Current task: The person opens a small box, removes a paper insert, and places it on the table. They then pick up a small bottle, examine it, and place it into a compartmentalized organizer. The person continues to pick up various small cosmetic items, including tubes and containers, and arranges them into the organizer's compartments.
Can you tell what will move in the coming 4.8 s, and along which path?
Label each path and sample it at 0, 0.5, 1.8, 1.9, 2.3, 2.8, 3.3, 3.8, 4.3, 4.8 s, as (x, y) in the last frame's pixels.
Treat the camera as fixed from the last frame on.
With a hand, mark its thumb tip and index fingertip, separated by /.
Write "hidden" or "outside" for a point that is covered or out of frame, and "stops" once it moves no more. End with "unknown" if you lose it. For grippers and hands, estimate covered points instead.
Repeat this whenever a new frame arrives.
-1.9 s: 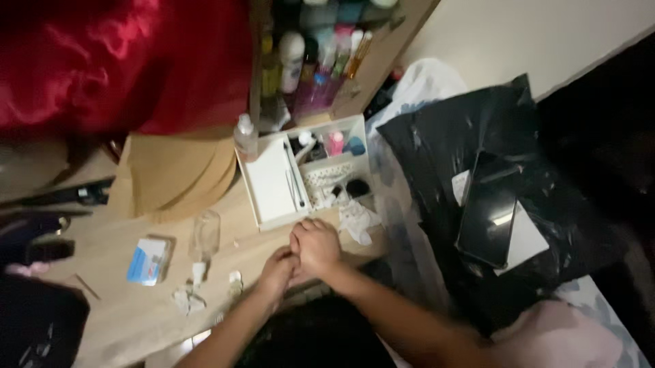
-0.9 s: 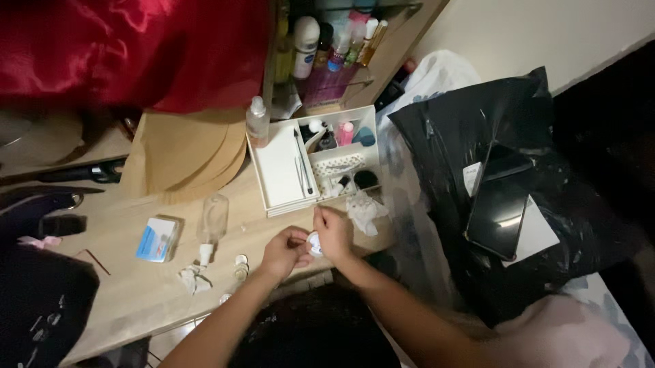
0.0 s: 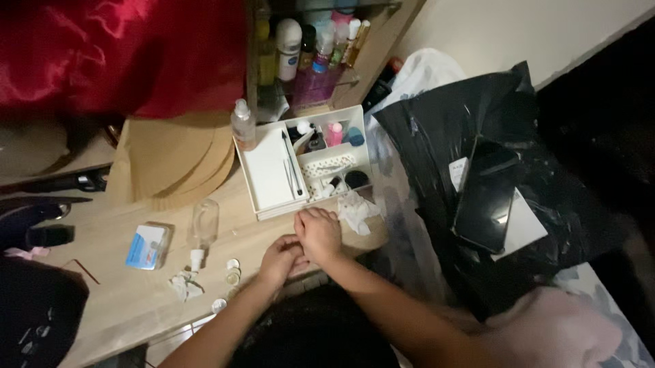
small white round jar with blue label: (308, 245) (308, 245) (266, 154) (268, 149) (270, 136) (275, 139) stops
small dark bottle with white cap: (332, 186) (332, 186) (332, 186) (332, 186) (332, 186) (332, 186) (332, 186) (335, 187) (326, 190) (341, 168)
left hand: (300, 249)/(302, 240) (308, 251)/(306, 240) (265, 239)/(274, 234) (266, 241)/(275, 236) (279, 242)/(287, 234) (286, 238)/(289, 216) (288, 246)/(287, 215) (301, 244)/(304, 217) (302, 252)/(311, 233) (298, 249)/(307, 232)
right hand: (295, 218)/(300, 221) (306, 214)/(312, 222) (265, 170)/(270, 149) (267, 166)/(271, 145) (271, 153)/(271, 130) (343, 214)/(340, 206) (334, 222)/(339, 202) (341, 206)/(333, 190) (336, 198)/(326, 189) (347, 170)/(356, 156)

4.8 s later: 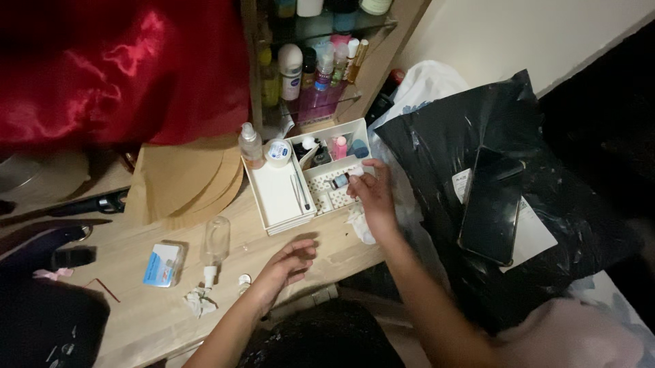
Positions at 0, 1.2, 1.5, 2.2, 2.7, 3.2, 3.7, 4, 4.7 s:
small dark bottle with white cap: (345, 179) (335, 151) (335, 151) (332, 157) stops
small white cosmetic tube: hidden hidden hidden hidden (345, 170) (346, 159) (342, 145) (337, 142) (337, 147)
right hand: (352, 181)/(360, 166) (338, 152)/(344, 150) (336, 153)/(338, 147) (345, 188)/(333, 183) (356, 160)/(349, 155) (362, 154)/(361, 155) (352, 139)/(356, 141) (344, 139)/(351, 140) (335, 179)/(339, 167)

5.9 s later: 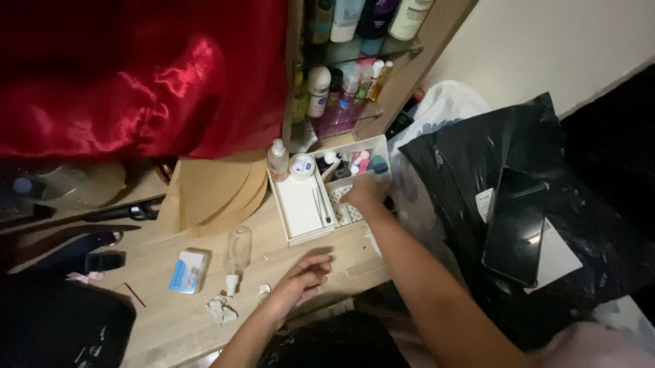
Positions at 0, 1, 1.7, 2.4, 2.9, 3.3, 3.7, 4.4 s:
left hand: (321, 276)/(329, 259) (322, 274)/(330, 257) (320, 273)/(326, 257) (311, 242)/(314, 244) (313, 237)/(317, 240) (354, 272)/(356, 265) (376, 255)/(368, 247) (373, 228)/(373, 200)
right hand: (340, 200)/(357, 184) (367, 166)/(367, 167) (366, 160)/(372, 151) (353, 236)/(353, 220) (357, 224)/(357, 218) (358, 246)/(358, 233) (386, 209)/(380, 187) (376, 224)/(369, 211)

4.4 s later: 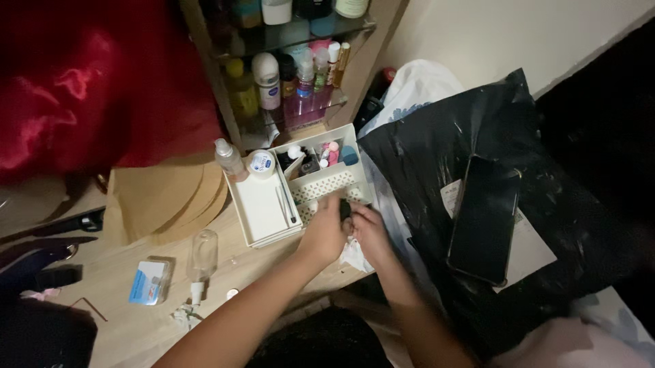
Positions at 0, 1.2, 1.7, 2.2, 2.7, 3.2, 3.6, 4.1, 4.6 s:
round black-lidded container: (345, 210) (256, 197) (257, 189) (252, 192) stops
left hand: (343, 224)/(342, 194) (251, 201)/(250, 186) (255, 213)/(259, 199) (314, 242)/(319, 237) (302, 280)/(304, 276) (302, 262)/(300, 252) (302, 267)/(298, 232) (300, 266)/(296, 238) (318, 273)/(326, 255)
right hand: (351, 217)/(344, 205) (355, 218)/(355, 201) (345, 228)/(345, 194) (353, 212)/(350, 208) (335, 234)/(335, 229) (299, 212)/(296, 203) (299, 213)/(301, 204) (305, 205)/(298, 197) (334, 189)/(342, 183)

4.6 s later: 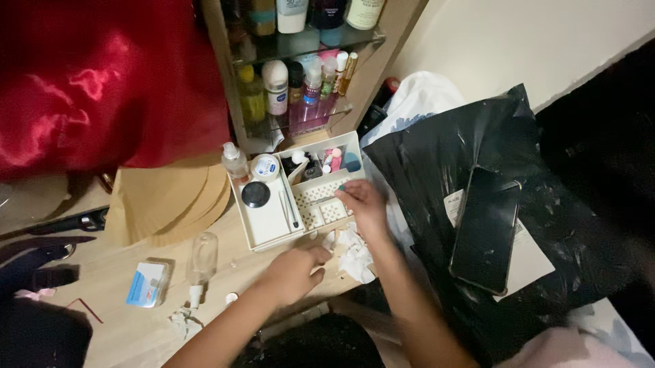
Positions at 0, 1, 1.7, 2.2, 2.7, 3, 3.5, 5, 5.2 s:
small metal tweezers: hidden hidden (334, 173) (329, 162) (287, 200) (284, 203) (289, 210) stops
left hand: (320, 275)/(328, 258) (319, 271)/(327, 254) (317, 272)/(323, 256) (313, 276)/(321, 260) (285, 239)/(289, 235) (275, 223)/(273, 200) (281, 227)/(280, 205) (289, 258)/(297, 248) (292, 254)/(300, 244)
right hand: (338, 193)/(346, 187) (327, 210)/(317, 207) (341, 169)/(341, 166) (341, 158)/(344, 156) (287, 196)/(286, 190) (286, 192)/(284, 189) (287, 198)/(282, 186) (353, 233)/(353, 225) (360, 243)/(357, 236)

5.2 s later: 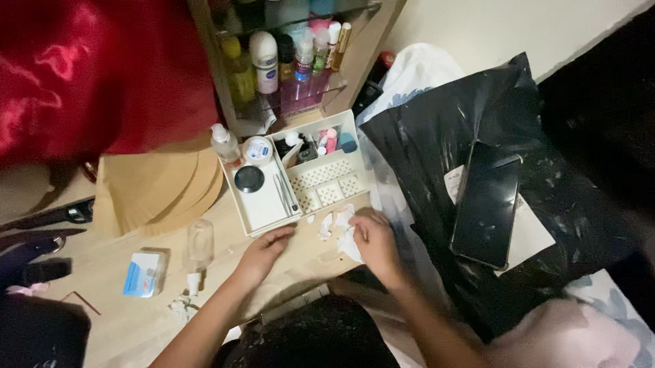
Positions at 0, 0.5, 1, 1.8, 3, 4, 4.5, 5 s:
crumpled white tissue: (349, 237) (337, 228) (277, 231) (269, 237) (311, 231) (313, 238) (304, 239) (313, 241)
left hand: (287, 240)/(295, 230) (289, 249)/(298, 240) (231, 238)/(231, 219) (238, 239)/(244, 221) (235, 216)/(239, 211) (232, 216)/(239, 210) (258, 255)/(263, 256) (302, 252)/(311, 230)
right hand: (355, 227)/(352, 220) (336, 239)/(339, 228) (289, 227)/(286, 225) (265, 229)/(261, 221) (349, 207)/(349, 206) (351, 217)/(348, 208) (316, 232)/(313, 226) (306, 244)/(312, 232)

